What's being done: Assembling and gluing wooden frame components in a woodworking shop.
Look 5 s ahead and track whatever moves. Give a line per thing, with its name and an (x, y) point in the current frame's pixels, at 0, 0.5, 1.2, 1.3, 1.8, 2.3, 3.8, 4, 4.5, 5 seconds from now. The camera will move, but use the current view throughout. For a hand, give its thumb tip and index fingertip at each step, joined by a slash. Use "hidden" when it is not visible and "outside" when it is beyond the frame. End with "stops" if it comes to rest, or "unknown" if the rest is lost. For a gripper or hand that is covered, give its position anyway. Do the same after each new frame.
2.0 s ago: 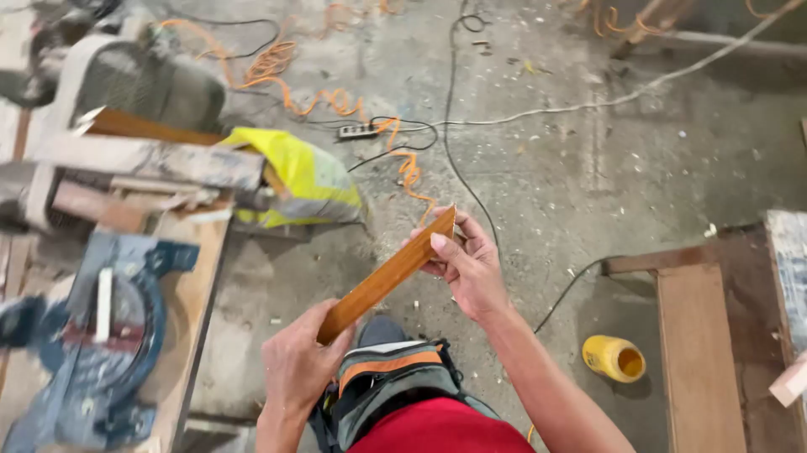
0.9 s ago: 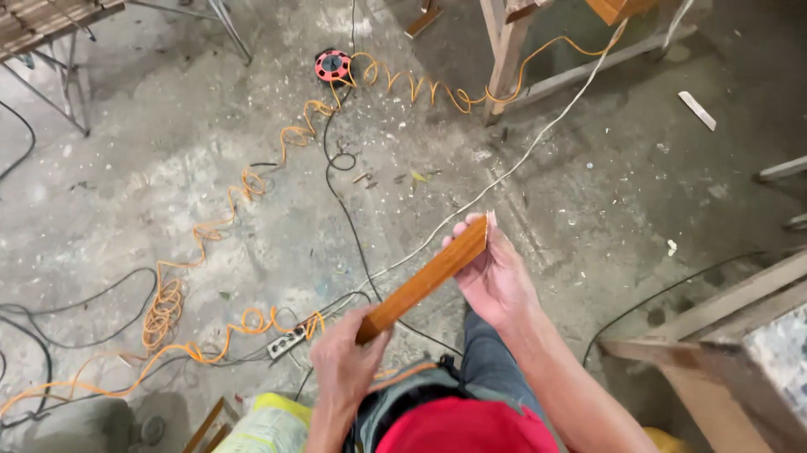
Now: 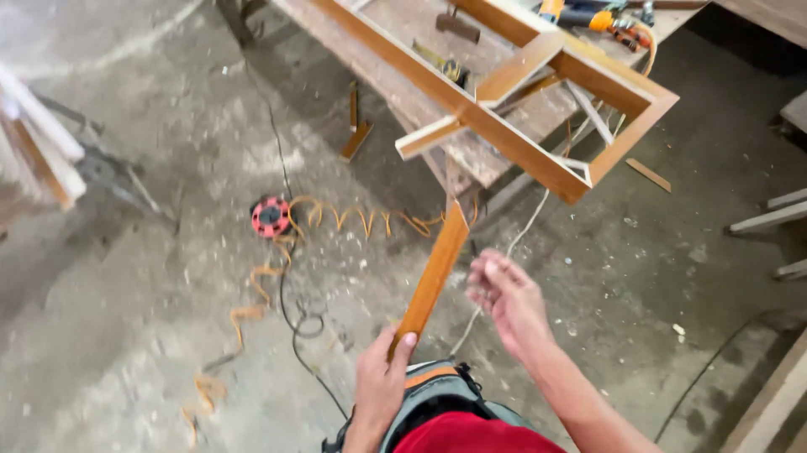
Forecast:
mitered wood trim strip: (431, 279) (465, 131) (539, 120) (538, 120) (544, 125) (546, 123) (534, 128) stops
left hand: (410, 332)/(407, 319) (491, 170)/(485, 157) (528, 127)/(543, 109) (530, 124)/(546, 107) (534, 130)/(550, 116) (534, 128)/(552, 113) (528, 134)/(539, 120) (525, 135)/(534, 121) stops
right hand: (492, 267)/(483, 256) (495, 174)/(506, 148) (533, 127)/(556, 112) (536, 129)/(554, 116) (540, 132)/(558, 123) (541, 130)/(559, 122) (534, 137)/(547, 126) stops

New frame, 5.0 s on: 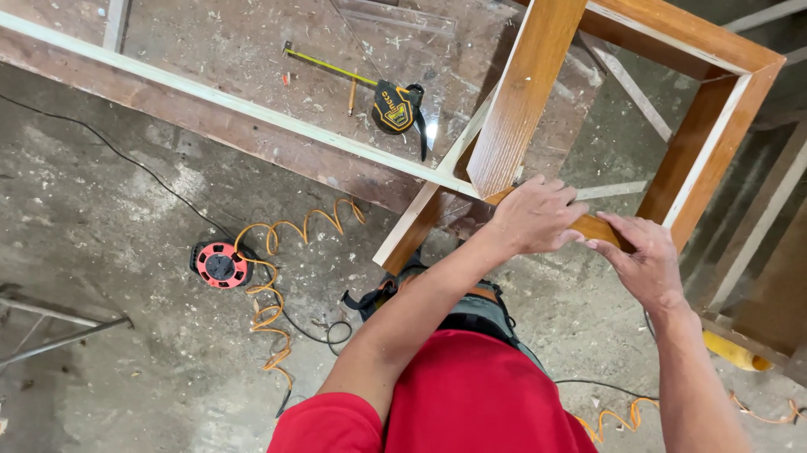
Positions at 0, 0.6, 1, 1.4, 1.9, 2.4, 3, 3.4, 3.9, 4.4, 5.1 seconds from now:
mitered wood trim strip: (583, 224) (604, 224) (618, 226) (610, 230) (598, 219) (601, 226) (599, 232) (708, 382) outside outside outside
left hand: (578, 241)/(577, 211) (596, 239)/(600, 209) (614, 242)/(618, 210) (594, 242)/(595, 208) (561, 213)/(570, 198) (585, 236)/(584, 207) (595, 245)/(580, 215) (683, 398)/(694, 364) outside outside outside
right hand: (589, 245)/(601, 216) (604, 245)/(632, 209) (616, 256)/(645, 219) (649, 253)/(672, 214) (580, 275)/(577, 237) (595, 303)/(599, 296) (590, 347)/(592, 337) (664, 427)/(651, 406) outside outside outside

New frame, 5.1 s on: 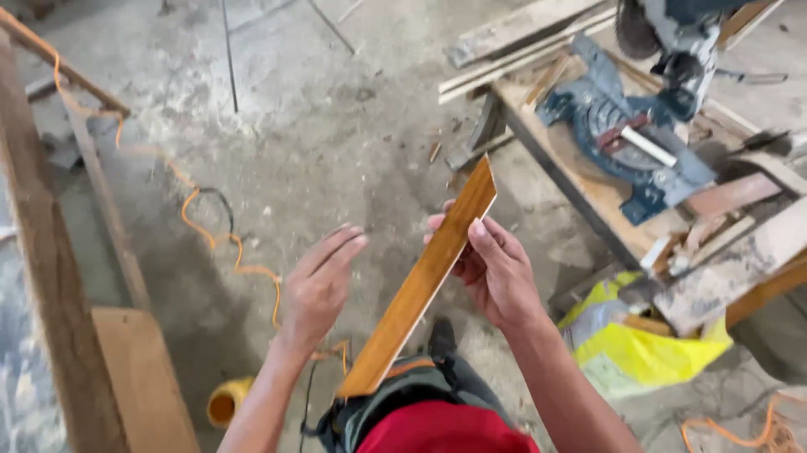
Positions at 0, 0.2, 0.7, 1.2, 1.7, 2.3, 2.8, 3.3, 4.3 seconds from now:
mitered wood trim strip: (420, 282) (439, 194) (469, 49) (548, 54) (607, 76) (614, 81) (614, 80) (624, 96) hidden
short wood offcut: (648, 146) (648, 146) (648, 146) (648, 146) (648, 146) (666, 151) (682, 210) (673, 212) (673, 212)
blue miter saw: (649, 101) (649, 101) (649, 101) (649, 101) (649, 101) (649, 101) (649, 101) (654, 87) (635, 123)
left hand: (343, 262)/(363, 242) (341, 172)/(348, 158) (450, 70)/(458, 25) (548, 59)/(566, 54) (604, 83)/(626, 82) (608, 89)/(627, 87) (606, 89)/(627, 87) (597, 96)/(619, 92) (591, 98)/(592, 100)
right hand: (478, 226)/(451, 211) (491, 139)/(465, 130) (484, 51)/(484, 53) (558, 109)/(559, 113) (583, 145)/(589, 148) (652, 135)/(651, 141) (659, 198)/(678, 204) outside (608, 39)/(644, 29)

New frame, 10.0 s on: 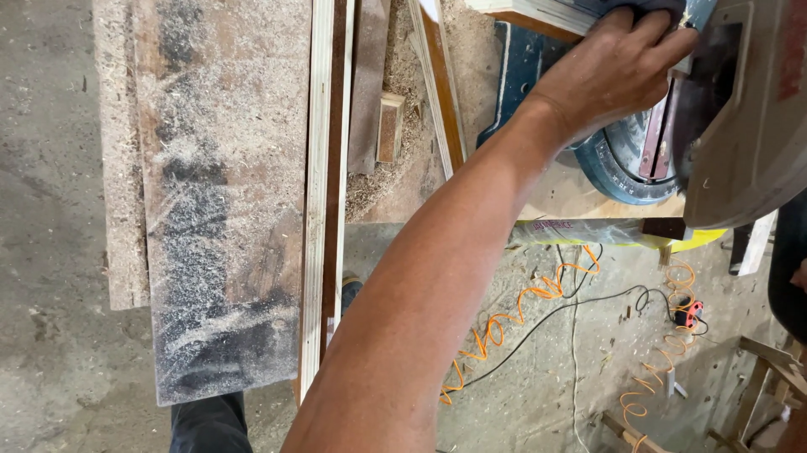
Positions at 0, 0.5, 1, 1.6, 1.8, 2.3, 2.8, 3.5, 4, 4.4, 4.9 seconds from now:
mitered wood trim strip: (583, 25) (588, 22) (591, 23) (589, 23) (589, 23) (584, 24) (579, 23) (574, 23) (552, 24) (486, 180) hidden
blue miter saw: hidden hidden (716, 112) (712, 115) (710, 116) (705, 118) (697, 119) (689, 120) (672, 114) (622, 92) (597, 26)
left hand: (646, 77)/(626, 79) (642, 70)/(628, 71) (636, 67)/(628, 67) (642, 72)/(629, 71) (639, 71)/(629, 67) (633, 63)/(620, 75) (630, 69)/(611, 79) (637, 79)/(615, 78) (608, 89)/(597, 75) (573, 243)/(609, 219) unknown

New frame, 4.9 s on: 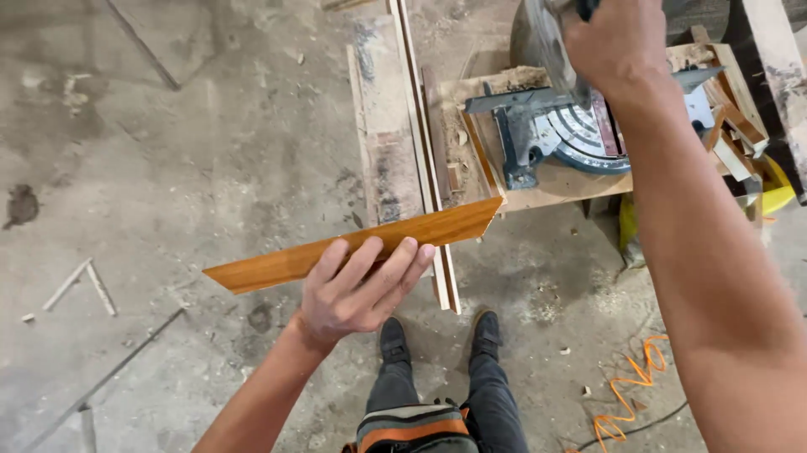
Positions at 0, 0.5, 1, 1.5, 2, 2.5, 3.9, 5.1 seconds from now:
mitered wood trim strip: (356, 247) (492, 305) outside outside outside outside outside outside
blue miter saw: (580, 88) (554, 75) (554, 75) hidden hidden hidden hidden hidden
left hand: (404, 261)/(428, 246) (525, 313)/(571, 306) outside outside outside outside outside outside
right hand: (567, 9)/outside (673, 217)/(621, 194) outside outside outside outside outside outside

